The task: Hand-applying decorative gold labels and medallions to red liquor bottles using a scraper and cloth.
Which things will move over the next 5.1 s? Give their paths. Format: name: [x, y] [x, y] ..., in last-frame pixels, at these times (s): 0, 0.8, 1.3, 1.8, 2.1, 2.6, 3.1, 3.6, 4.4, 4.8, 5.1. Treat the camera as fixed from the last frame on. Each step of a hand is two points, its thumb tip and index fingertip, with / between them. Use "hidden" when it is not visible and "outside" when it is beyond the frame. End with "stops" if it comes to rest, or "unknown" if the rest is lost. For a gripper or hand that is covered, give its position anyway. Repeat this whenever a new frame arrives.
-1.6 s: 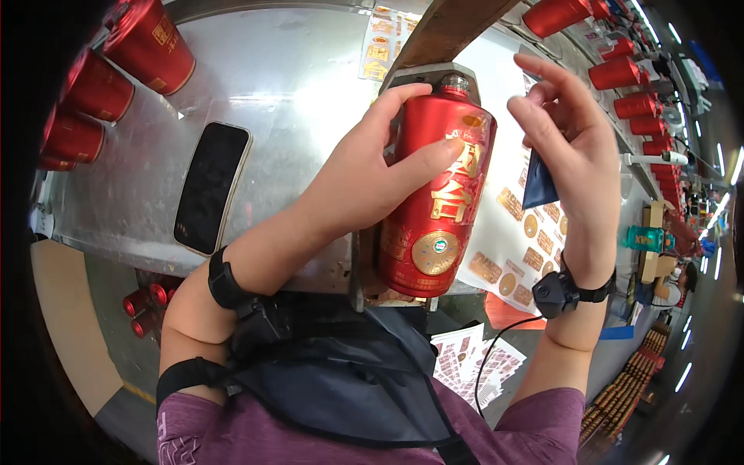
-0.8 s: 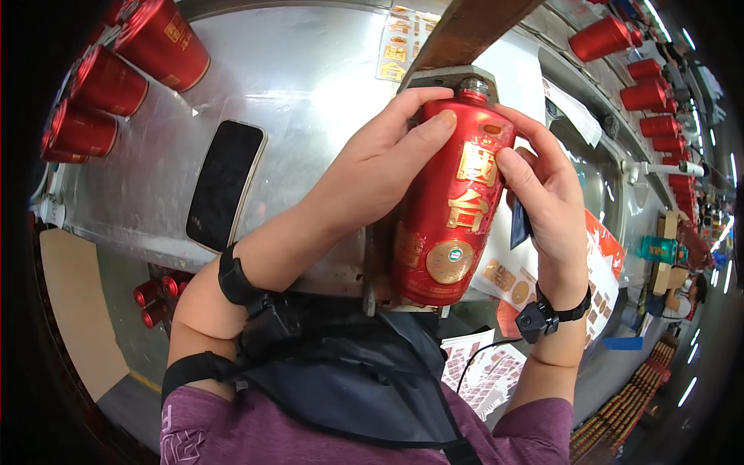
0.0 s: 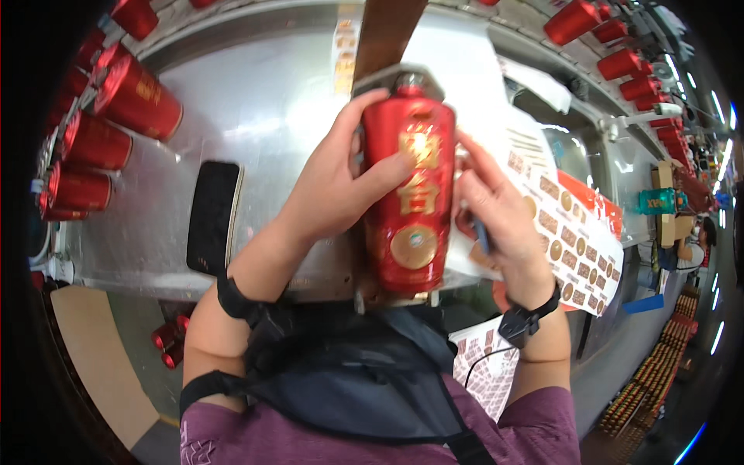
dark blue plastic scraper: [481, 236] [463, 239] [463, 236] [463, 233] [465, 234] [461, 232] [465, 232] [470, 235] [470, 193] [462, 201] [461, 197]
left hand: [413, 160]/[387, 99] [397, 153]/[390, 104] stops
right hand: [459, 179]/[449, 135] [457, 177]/[443, 144] [454, 176]/[442, 147] [452, 179]/[439, 147] [455, 177]/[442, 148] [451, 178]/[441, 145] [455, 175]/[447, 145] [465, 172]/[451, 147] [429, 132]/[431, 92] [418, 142]/[423, 96] [415, 141]/[417, 95]

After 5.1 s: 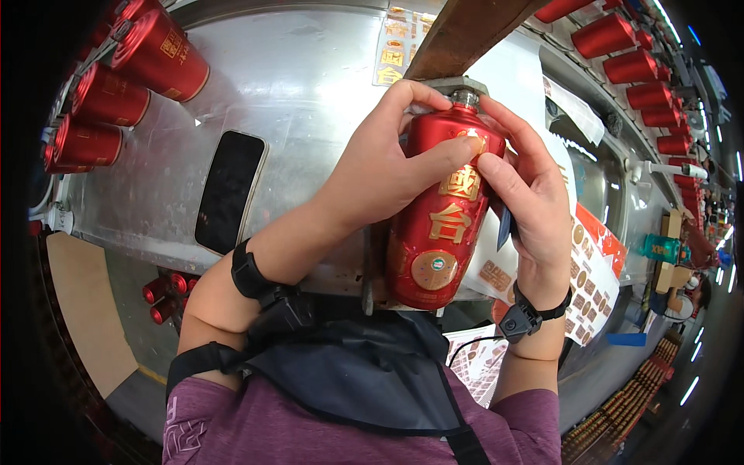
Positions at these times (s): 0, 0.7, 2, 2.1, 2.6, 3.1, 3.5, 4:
dark blue plastic scraper: [505, 226] [515, 215] [504, 215] [508, 213] [500, 254] [507, 246] [503, 198] [528, 134]
left hand: [464, 146]/[448, 110] [459, 137]/[446, 109] [452, 154]/[446, 107] [451, 152]/[445, 106] [433, 127]/[448, 103] [443, 111]/[448, 99] [452, 218]/[422, 122] [455, 234]/[413, 118]
right hand: [476, 161]/[482, 107] [486, 148]/[482, 103] [473, 149]/[484, 98] [480, 151]/[487, 100] [479, 197]/[494, 138] [510, 190]/[497, 146] [496, 205]/[507, 155] [517, 140]/[526, 103]

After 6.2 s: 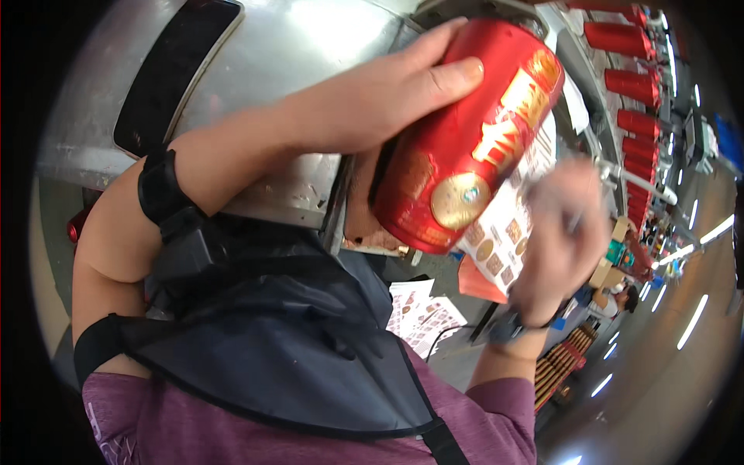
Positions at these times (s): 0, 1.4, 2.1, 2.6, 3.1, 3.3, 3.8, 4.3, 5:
dark blue plastic scraper: [572, 219] [519, 183] [574, 124] [602, 107] [455, 263] [561, 155] [474, 230] [481, 208] [539, 166]
left hand: [481, 69]/[482, 41] [478, 90]/[468, 41] [463, 96]/[464, 41] [471, 97]/[461, 36] [474, 83]/[474, 36] [470, 73]/[470, 35] [469, 77]/[475, 43] [475, 82]/[478, 43] [480, 85]/[472, 42]
right hand: [523, 197]/[525, 177] [524, 212]/[523, 160] [547, 134]/[564, 94] [582, 106]/[596, 83] [477, 262]/[470, 257] [535, 150]/[545, 127] [486, 234]/[475, 222] [504, 221]/[502, 180] [535, 188]/[542, 136]

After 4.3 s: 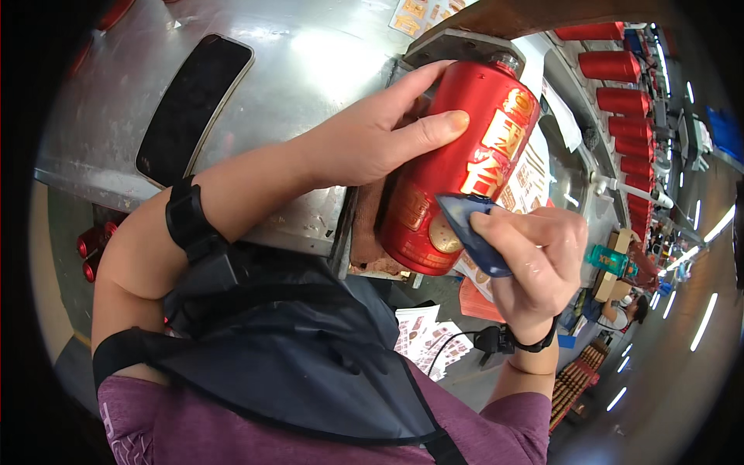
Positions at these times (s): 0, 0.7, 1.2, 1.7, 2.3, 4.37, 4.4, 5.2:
dark blue plastic scraper: [474, 231] [525, 190] [537, 164] [559, 127] [437, 259] [531, 192] [530, 193] [509, 183]
left hand: [464, 117]/[468, 77] [468, 120]/[462, 77] [462, 130]/[455, 70] [454, 125]/[449, 76] [455, 123]/[461, 75] [413, 86]/[412, 51] [411, 82]/[406, 38] [468, 239]/[463, 132]
right hand: [497, 243]/[491, 205] [524, 211]/[525, 163] [520, 175]/[524, 138] [536, 137]/[543, 107] [436, 283]/[434, 271] [528, 194]/[533, 179] [528, 193]/[531, 179] [508, 182]/[511, 168]

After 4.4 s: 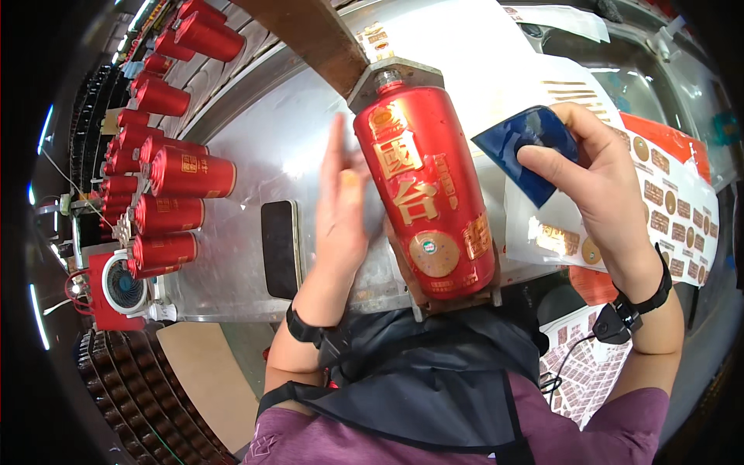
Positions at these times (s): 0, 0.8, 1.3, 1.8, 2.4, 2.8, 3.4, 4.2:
dark blue plastic scraper: [529, 151] [504, 159] [503, 172] [497, 177] [494, 185] stops
left hand: [349, 168]/[350, 124] [445, 257]/[402, 169] [452, 254]/[408, 168] [472, 251]/[427, 164] [466, 258]/[430, 176] [471, 255]/[435, 170] [466, 260]/[434, 185] [465, 251]/[436, 171]
right hand: [522, 155]/[522, 135] [497, 162]/[498, 143] [494, 173]/[491, 154] [493, 170]/[479, 151] [486, 173]/[479, 165] [486, 171]/[474, 161] [491, 168]/[478, 164] [489, 170]/[480, 164]

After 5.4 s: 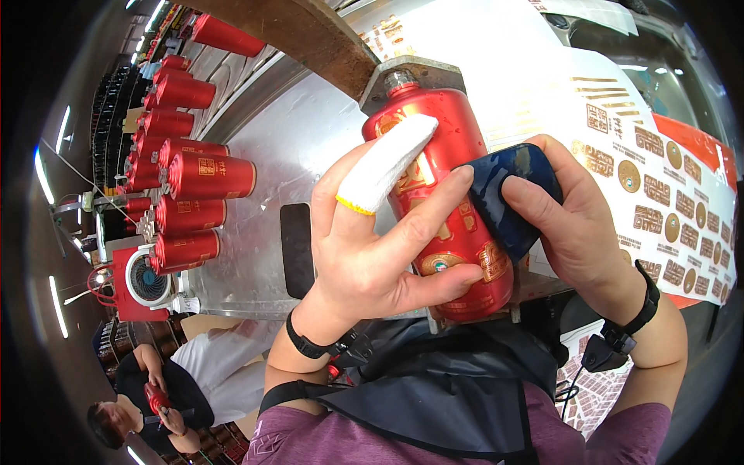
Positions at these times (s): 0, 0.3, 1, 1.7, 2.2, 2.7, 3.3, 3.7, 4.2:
red liquor bottle with gold labels: [443, 202] [438, 206] [438, 205] [433, 212] [420, 217] [418, 208] [404, 237] [356, 278] [356, 278]
dark blue plastic scraper: [514, 198] [510, 198] [509, 197] [517, 197] [514, 198] [471, 203] [485, 158] hidden hidden
left hand: [481, 269]/[448, 176] [476, 278]/[421, 169] [463, 269]/[450, 229] [470, 307]/[456, 231] [486, 337]/[479, 259] [477, 305]/[394, 169] [501, 269]/[405, 146] [308, 301]/[264, 272] [234, 424]/[235, 400]
right hand: [505, 178]/[498, 167] [504, 177]/[499, 168] [503, 179]/[500, 171] [517, 171]/[505, 162] [514, 174]/[501, 162] [522, 211]/[471, 197] [476, 174]/[467, 158] [524, 174]/[520, 137] [390, 250]/[384, 212]

